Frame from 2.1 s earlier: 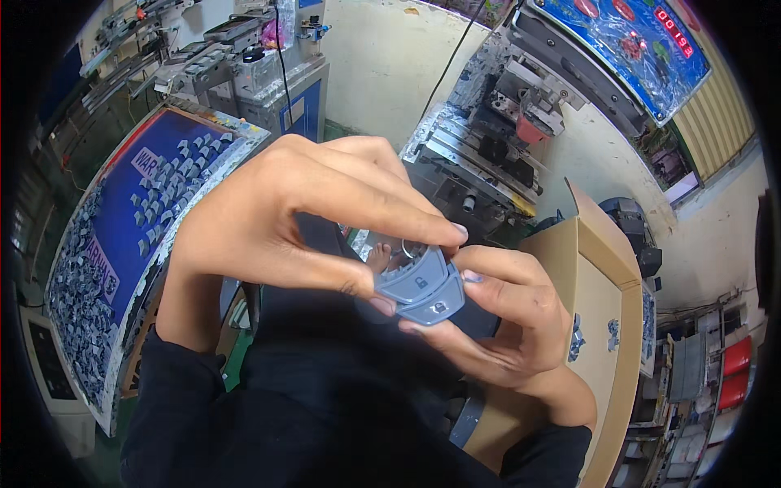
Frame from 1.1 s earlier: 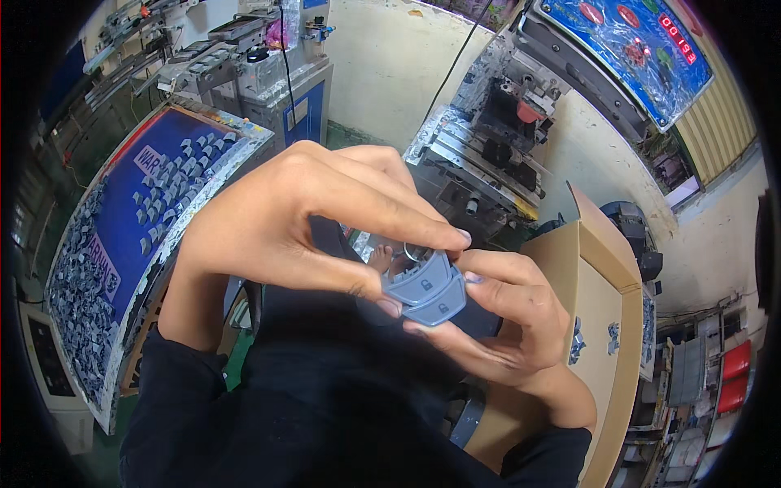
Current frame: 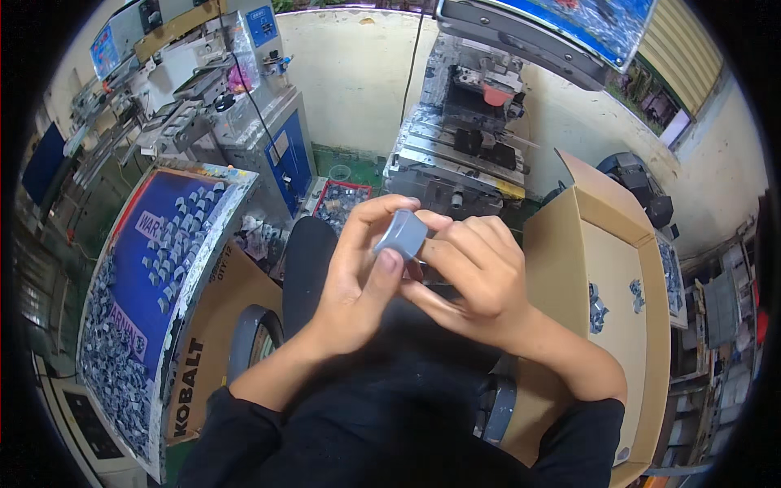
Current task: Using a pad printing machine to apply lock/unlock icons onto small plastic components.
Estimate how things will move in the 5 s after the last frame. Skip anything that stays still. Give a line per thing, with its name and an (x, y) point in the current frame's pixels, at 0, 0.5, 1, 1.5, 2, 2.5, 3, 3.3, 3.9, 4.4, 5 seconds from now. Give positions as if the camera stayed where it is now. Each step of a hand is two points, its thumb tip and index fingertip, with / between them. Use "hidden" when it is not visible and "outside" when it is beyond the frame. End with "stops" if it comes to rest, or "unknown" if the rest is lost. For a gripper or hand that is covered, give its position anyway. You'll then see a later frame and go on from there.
gray plastic lock button: hidden hidden hidden hidden hidden hidden (399, 149) (242, 234) (239, 291) (244, 288) (306, 273)
gray plastic lock button: (402, 234) (367, 208) (402, 255) (449, 210) (555, 133) (540, 133) (491, 142) (493, 137) (498, 139) (495, 137) hidden
gray plastic lock button: hidden hidden hidden hidden hidden (483, 138) (446, 156) (304, 239) (277, 302) (294, 297) (359, 283)
left hand: (400, 254)/(406, 198) (357, 212)/(371, 185) (415, 288)/(400, 218) (423, 260)/(425, 170) (459, 155)/(466, 119) (481, 149)/(476, 108) (432, 178)/(426, 84) (305, 282)/(267, 103) (278, 328)/(272, 180) (280, 321)/(286, 176) (351, 309)/(361, 170)
right hand: (409, 283)/(423, 252) (416, 266)/(421, 211) (427, 279)/(422, 222) (458, 234)/(467, 187) (551, 148)/(564, 124) (538, 147)/(547, 124) (496, 151)/(497, 133) (495, 147)/(494, 132) (504, 145)/(501, 133) (495, 144)/(498, 134) (403, 314)/(407, 256)

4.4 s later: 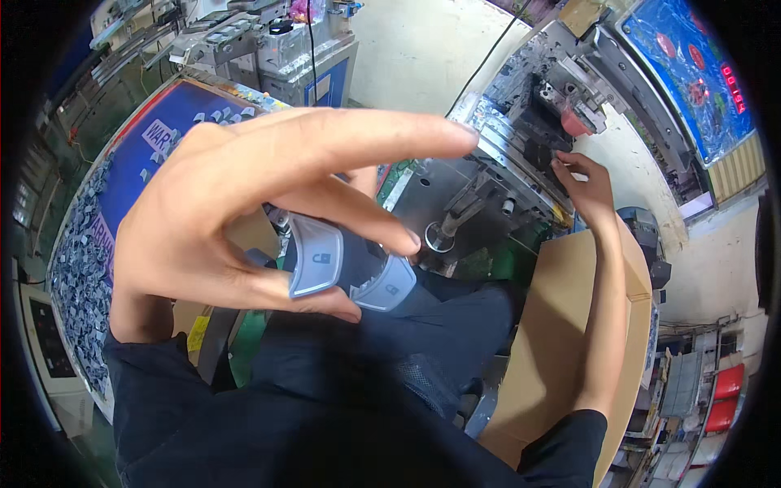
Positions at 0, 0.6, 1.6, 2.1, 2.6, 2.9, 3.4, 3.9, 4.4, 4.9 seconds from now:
gray plastic lock button: (315, 256) (404, 257) (447, 284) (441, 295) (448, 284) (455, 300) (463, 310) (512, 267) (527, 261) (526, 257)
gray plastic lock button: (387, 285) (466, 286) (511, 271) (504, 275) (532, 277) (491, 309) (484, 328) (517, 289) (529, 285) (530, 282)
left hand: (337, 302)/(438, 134) (433, 307)/(512, 165) (449, 344)/(527, 196) (442, 343)/(507, 247) (444, 324)/(485, 250) (439, 349)/(481, 268) (434, 358)/(494, 284) (481, 308)/(544, 260) (491, 303)/(557, 256) (488, 303)/(553, 248)
right hand: (554, 165)/(556, 157) (459, 316)/(487, 259) (532, 298)/(472, 267) (538, 291)/(463, 282) (533, 316)/(503, 266) (479, 326)/(510, 278) (479, 328)/(511, 295) (507, 290)/(547, 265) (519, 289)/(561, 265) (516, 287)/(561, 258)

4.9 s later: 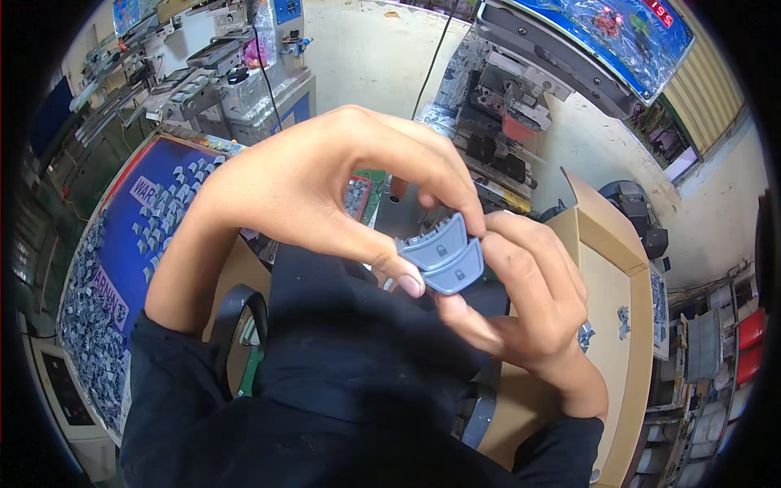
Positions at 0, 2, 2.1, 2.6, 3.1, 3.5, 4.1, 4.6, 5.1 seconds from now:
gray plastic lock button: (434, 244) (447, 127) (412, 150) (266, 199) (307, 247) (353, 282) (366, 303) stops
gray plastic lock button: hidden (473, 136) (435, 160) (301, 201) (342, 249) (392, 290) (397, 319) stops
gray plastic lock button: (456, 270) (510, 152) (502, 150) (505, 150) hidden hidden hidden hidden hidden
left hand: (406, 294)/(463, 231) (470, 151)/(466, 116) (418, 176)/(418, 133) (281, 239)/(260, 176) (320, 288)/(312, 225) (364, 319)/(367, 258) (359, 350)/(393, 270) unknown
right hand: (447, 278)/(482, 239) (509, 160)/(513, 146) (505, 158)/(508, 143) (502, 156)/(507, 147) (478, 191)/(485, 162) (383, 310)/(407, 253) (377, 323)/(413, 288) stops

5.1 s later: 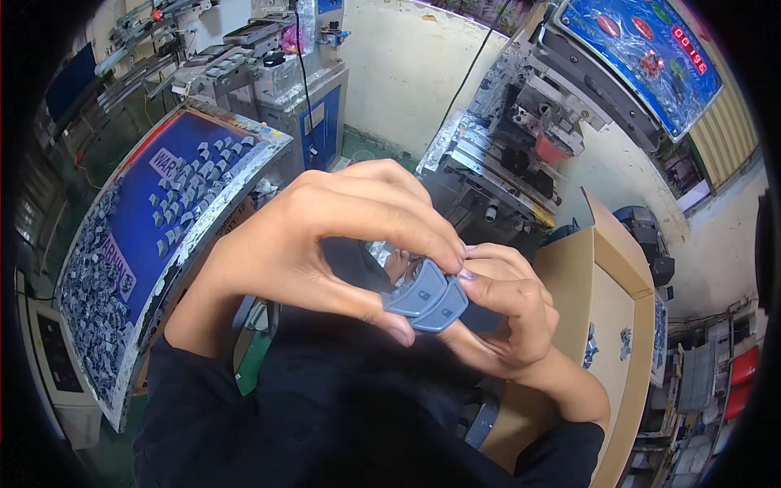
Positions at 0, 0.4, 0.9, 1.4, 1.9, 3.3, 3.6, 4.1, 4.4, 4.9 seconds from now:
gray plastic lock button: (416, 290) (412, 293) (277, 170) hidden hidden hidden hidden hidden hidden hidden
gray plastic lock button: (443, 309) (440, 305) (298, 169) (145, 221) (145, 222) hidden hidden hidden hidden hidden
gray plastic lock button: hidden hidden hidden hidden hidden hidden hidden hidden (529, 169) (470, 198)
gray plastic lock button: hidden hidden hidden hidden hidden (590, 300) (617, 247) (565, 196) (558, 192) (528, 164)
left hand: (402, 344)/(446, 268) (403, 335)/(441, 263) (278, 201)/(278, 157) (151, 220)/(140, 213) (154, 227)/(140, 221) (493, 153)/(502, 138) (523, 174)/(520, 155) (525, 176)/(517, 153) (528, 178)/(523, 157) (464, 208)/(480, 172)
right hand: (415, 317)/(458, 283) (419, 315)/(453, 279) (422, 308)/(436, 248) (441, 284)/(451, 224) (446, 290)/(455, 228) (587, 298)/(590, 296) (618, 249)/(618, 243) (568, 215)/(570, 198) (559, 205)/(567, 192) (530, 174)/(535, 166)

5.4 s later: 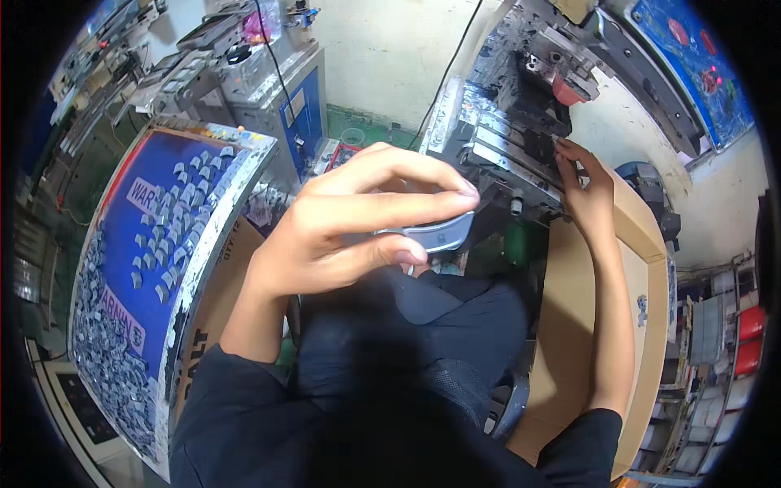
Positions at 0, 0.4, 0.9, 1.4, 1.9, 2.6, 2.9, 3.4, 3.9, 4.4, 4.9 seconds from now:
gray plastic lock button: (439, 233) (439, 278) (436, 296) (432, 243) (185, 129) (189, 170) (190, 166) (191, 171) (186, 165) hidden hidden
left hand: (426, 264)/(462, 204) (414, 326)/(465, 237) (404, 347)/(460, 258) (419, 276)/(451, 180) (196, 128)/(188, 124) (194, 175)/(188, 160) (191, 164)/(185, 157) (195, 172)/(191, 169) (189, 166)/(185, 156) (295, 102)/(296, 96) (535, 150)/(534, 126)
right hand: (560, 159)/(562, 150) (548, 183)/(565, 146) (538, 191)/(567, 150) (538, 197)/(563, 152) (617, 219)/(615, 198) (642, 255)/(636, 244) (642, 259)/(635, 248) (639, 261)/(632, 250) (627, 268)/(625, 257) (600, 285)/(601, 274) (631, 240)/(635, 232)

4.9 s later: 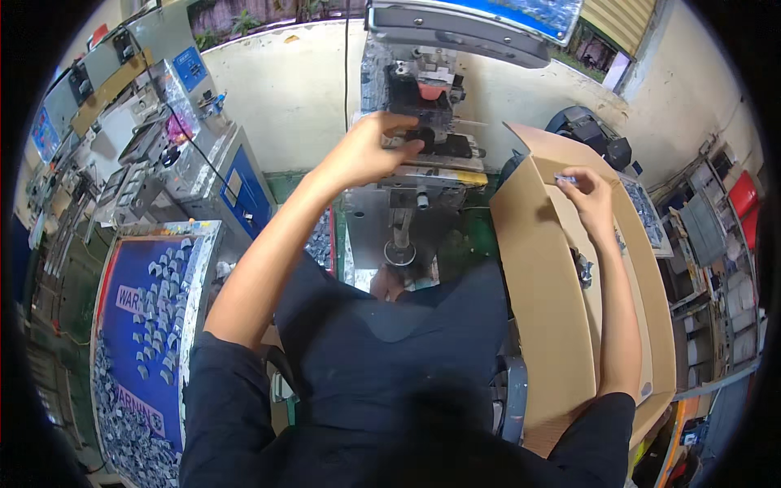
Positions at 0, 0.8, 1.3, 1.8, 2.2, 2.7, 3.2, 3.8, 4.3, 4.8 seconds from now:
gray plastic lock button: hidden (417, 112) (417, 111) (410, 108) (410, 109) (413, 118) (409, 117) (415, 119) (426, 119) (285, 148)
gray plastic lock button: (565, 181) (448, 119) (442, 124) hidden hidden hidden hidden hidden (437, 130) (303, 150)
left hand: (416, 146)/(412, 125) (425, 118)/(415, 112) (421, 110)/(409, 110) (416, 109)/(400, 105) (413, 108)/(402, 110) (415, 117)/(408, 109) (412, 116)/(408, 109) (428, 126)/(415, 111) (441, 140)/(425, 108) (305, 150)/(284, 143)
right hand: (561, 180)/(562, 171) (446, 120)/(448, 117) (441, 124)/(441, 124) (435, 151)/(445, 129) (435, 165)/(460, 129) (483, 172)/(479, 169) (517, 173)/(517, 216) (519, 170)/(503, 214) (524, 163)/(498, 207) (531, 169)/(502, 212)

